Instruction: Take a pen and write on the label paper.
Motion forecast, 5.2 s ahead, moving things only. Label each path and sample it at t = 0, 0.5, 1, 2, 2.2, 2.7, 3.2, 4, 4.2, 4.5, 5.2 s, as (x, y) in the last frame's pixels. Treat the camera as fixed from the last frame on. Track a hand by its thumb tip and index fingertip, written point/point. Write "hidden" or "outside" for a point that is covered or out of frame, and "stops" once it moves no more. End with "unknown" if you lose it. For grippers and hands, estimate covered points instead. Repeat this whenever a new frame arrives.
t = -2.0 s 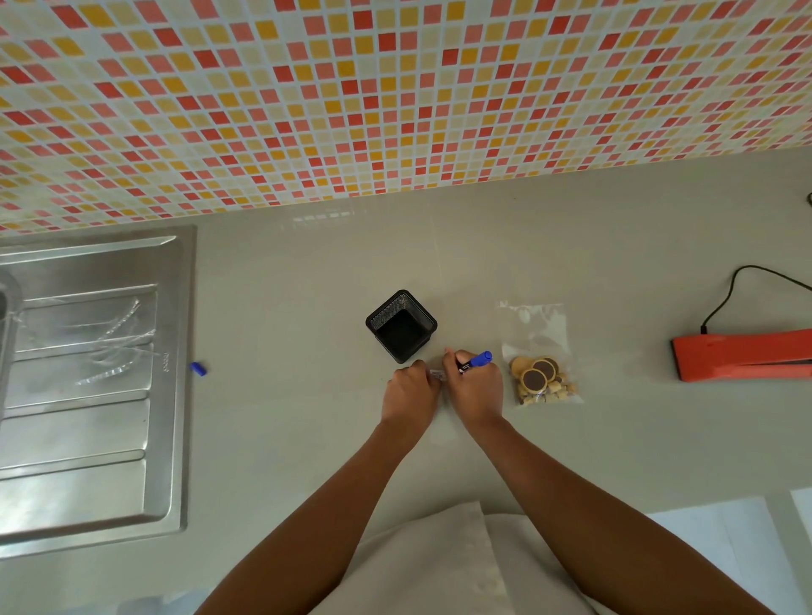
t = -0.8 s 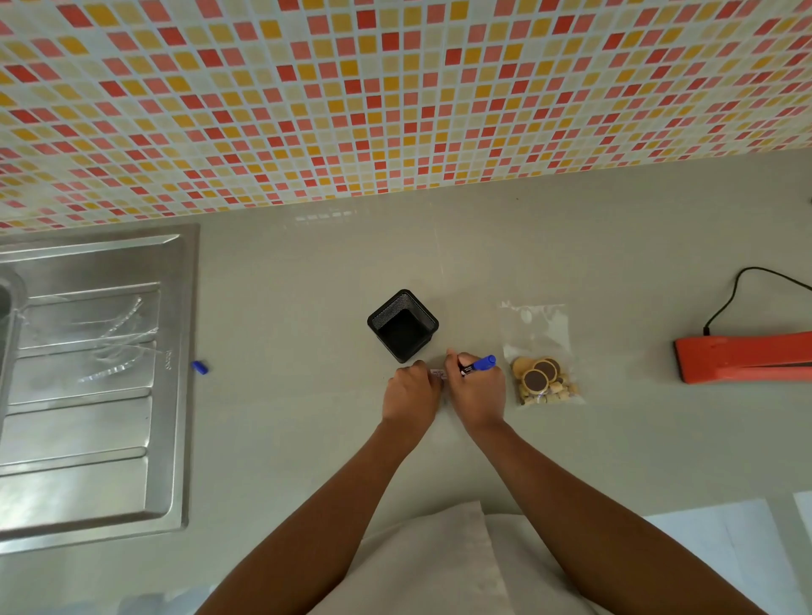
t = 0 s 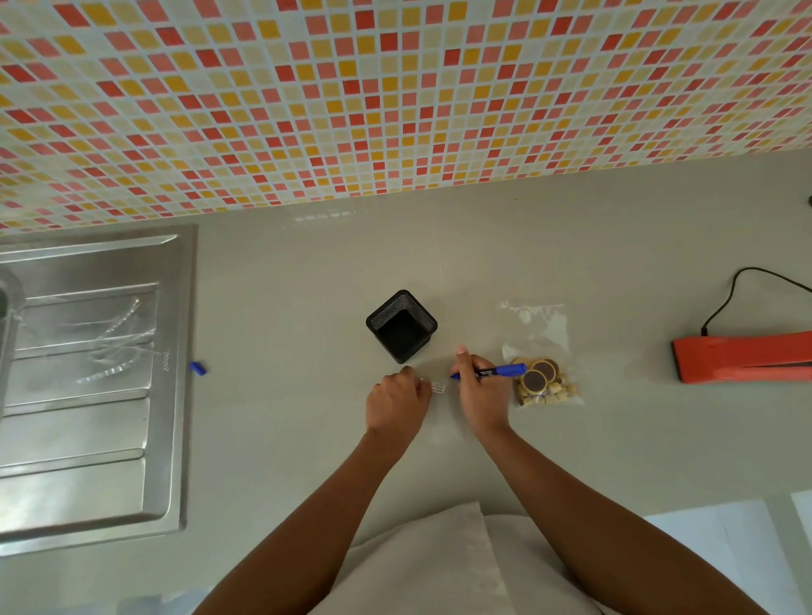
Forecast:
blue marker pen: (490, 372) (479, 362) (453, 343) (474, 356) (443, 373) (400, 363) (429, 319) (434, 317) (440, 319) (430, 322) (426, 312)
small blue pen cap: (198, 368) (198, 368) (198, 368) (198, 368) (198, 368) (277, 348) (374, 324) (383, 317) (384, 312) (398, 303) (425, 286)
black mesh pen holder: (401, 326) (401, 326) (397, 324) (417, 330) (402, 341) stops
small white label: (439, 387) (418, 375) (412, 372) (403, 374) stops
left hand: (422, 376)/(409, 387) (405, 366)/(389, 385) (399, 370)/(392, 382) (362, 357)/(362, 365) (293, 351)/(276, 349) (227, 361)/(231, 351) (370, 330)/(377, 314) (378, 320)/(383, 309) (378, 309)/(386, 301) (376, 299)/(385, 291) (413, 282)/(407, 269)
right hand: (463, 350)/(452, 377) (447, 352)/(443, 346) (422, 344)/(414, 338) (434, 352)/(430, 347) (393, 357)/(407, 376) (356, 346)/(366, 367) (404, 286)/(385, 319) (414, 277)/(405, 317) (415, 284)/(408, 309) (390, 286)/(387, 309) (401, 299)/(413, 319)

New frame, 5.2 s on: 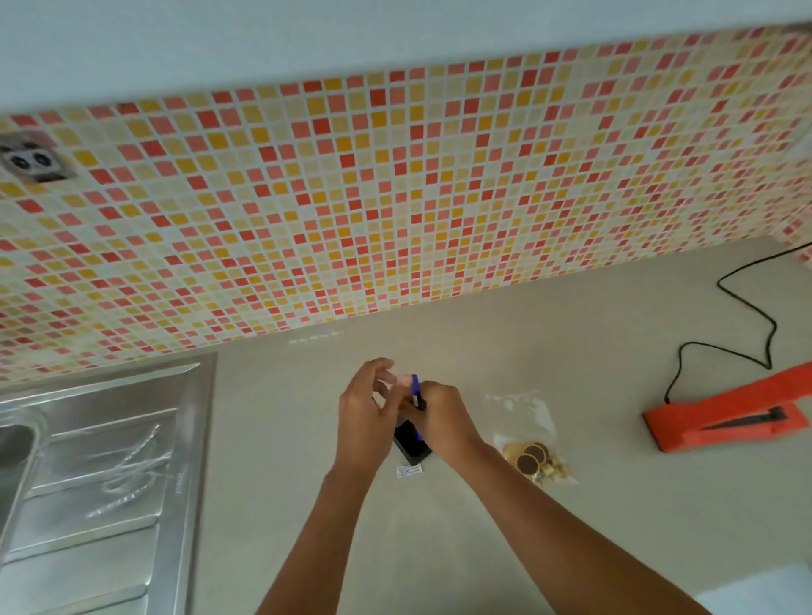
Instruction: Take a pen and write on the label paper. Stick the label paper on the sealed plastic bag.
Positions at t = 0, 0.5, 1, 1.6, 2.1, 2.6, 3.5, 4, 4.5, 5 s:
blue marker pen: (419, 406) (415, 414) (401, 418) (421, 412) stops
small blue pen cap: (415, 382) (411, 399) (391, 406) (415, 388) stops
black mesh pen holder: (411, 440) (411, 440) (415, 414) stops
small white label: (409, 470) (407, 471) (412, 471) (526, 388) (713, 369) (769, 321) outside (786, 312) (780, 317) (792, 327)
left hand: (404, 378)/(398, 368) (401, 475)/(402, 461) (398, 475)/(396, 477) (525, 400)/(523, 404) (667, 354)/(676, 349) (691, 316)/(703, 317) (764, 311)/(758, 294) (736, 320)/(737, 312) (729, 323)/(731, 322) (742, 320)/(735, 331)
right hand: (396, 395)/(408, 413) (402, 414)/(415, 419) (403, 424)/(405, 421) (528, 381)/(518, 388) (678, 356)/(673, 371) (744, 340)/(742, 345) (778, 303)/(776, 316) (761, 316)/(749, 329) (740, 329)/(759, 339) (740, 336)/(778, 345)

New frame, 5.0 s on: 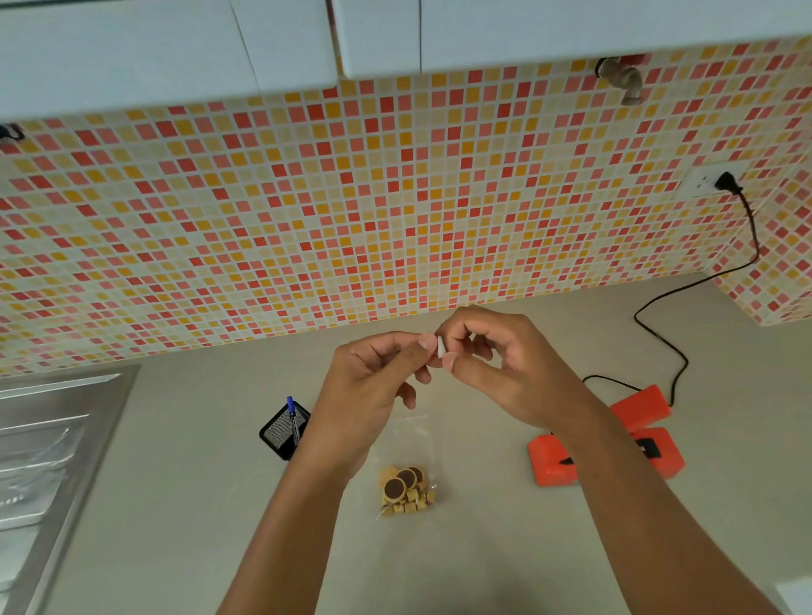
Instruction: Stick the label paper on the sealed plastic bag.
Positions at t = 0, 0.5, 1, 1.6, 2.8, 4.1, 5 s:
small white label: (440, 346) (438, 348) (441, 348) (444, 344) (400, 370) (342, 433) (410, 431)
white label backing strip: hidden hidden hidden hidden (386, 379) hidden (338, 461)
left hand: (427, 340)/(443, 351) (426, 340)/(442, 355) (428, 345)/(447, 355) (430, 346)/(446, 356) (372, 382)/(385, 386) (338, 435)/(340, 437) (408, 433)/(406, 433)
right hand: (443, 356)/(454, 364) (437, 364)/(456, 367) (439, 364)/(455, 372) (446, 362)/(458, 367) (405, 369)/(403, 388) (355, 421)/(343, 433) (420, 435)/(416, 434)

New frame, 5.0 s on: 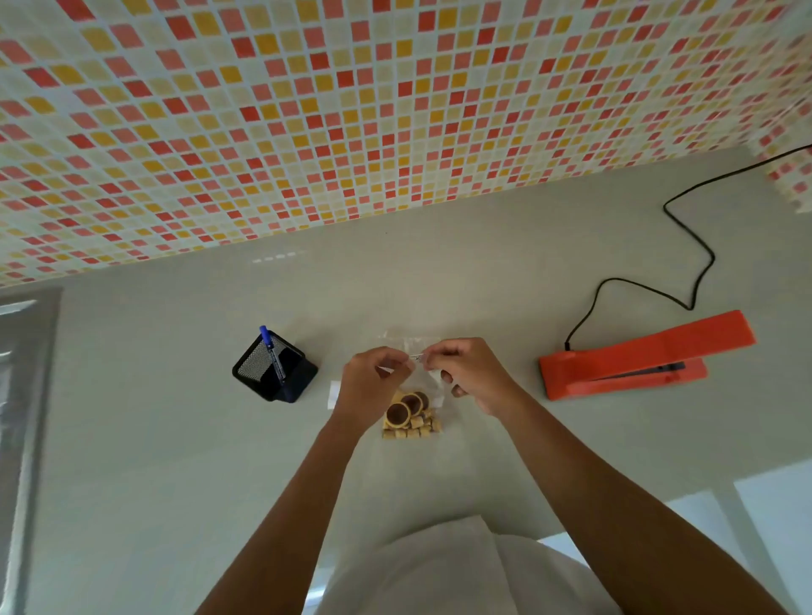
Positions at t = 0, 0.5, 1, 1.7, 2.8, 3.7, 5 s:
small white label: (415, 359) (411, 367) (405, 374) stops
left hand: (413, 363)/(411, 362) (403, 373)/(405, 371) (394, 376)/(399, 377) (395, 377)/(400, 378) (392, 374)/(377, 380) (398, 375)/(374, 377) (381, 388)/(376, 392)
right hand: (427, 363)/(422, 361) (421, 370)/(420, 369) (414, 374)/(414, 374) (412, 376)/(421, 381) (418, 371)/(431, 373) (422, 379)/(430, 375) (435, 393)/(445, 399)

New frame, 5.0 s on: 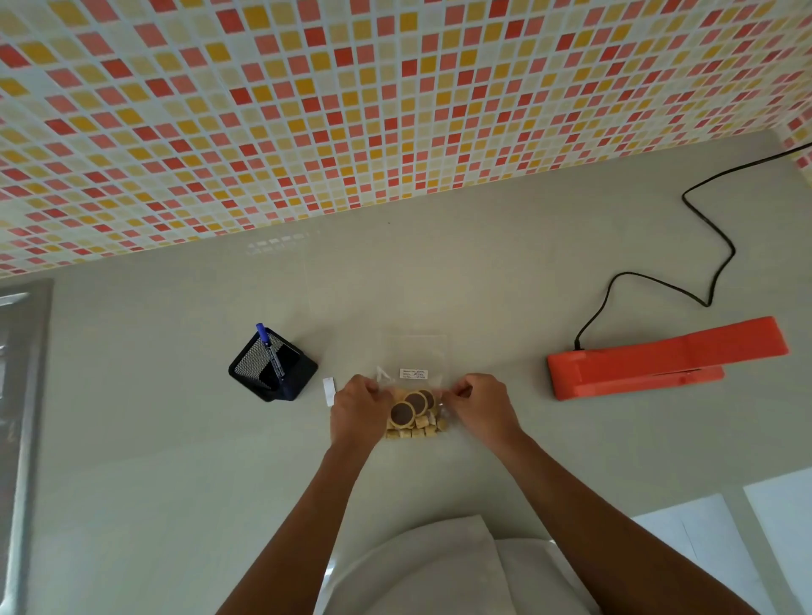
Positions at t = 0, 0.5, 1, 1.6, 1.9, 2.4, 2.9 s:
small white label: (414, 374) (399, 306) (394, 295) stops
clear plastic bag of biscuits: (415, 396) (402, 327) (398, 316) stops
orange heat sealer: (641, 368) (641, 368) (641, 368) (641, 368) (645, 370) (628, 340) (569, 257)
left hand: (383, 387)/(377, 390) (372, 326)/(367, 326) (364, 320)/(366, 331) (537, 408)/(529, 368) (585, 413)/(559, 355) (581, 384)/(557, 336) (533, 297)/(499, 258)
right hand: (439, 392)/(449, 398) (434, 326)/(432, 326) (434, 312)/(434, 307) (617, 438)/(611, 434) (695, 425)/(707, 397) (700, 367)/(678, 360) (647, 273)/(621, 266)

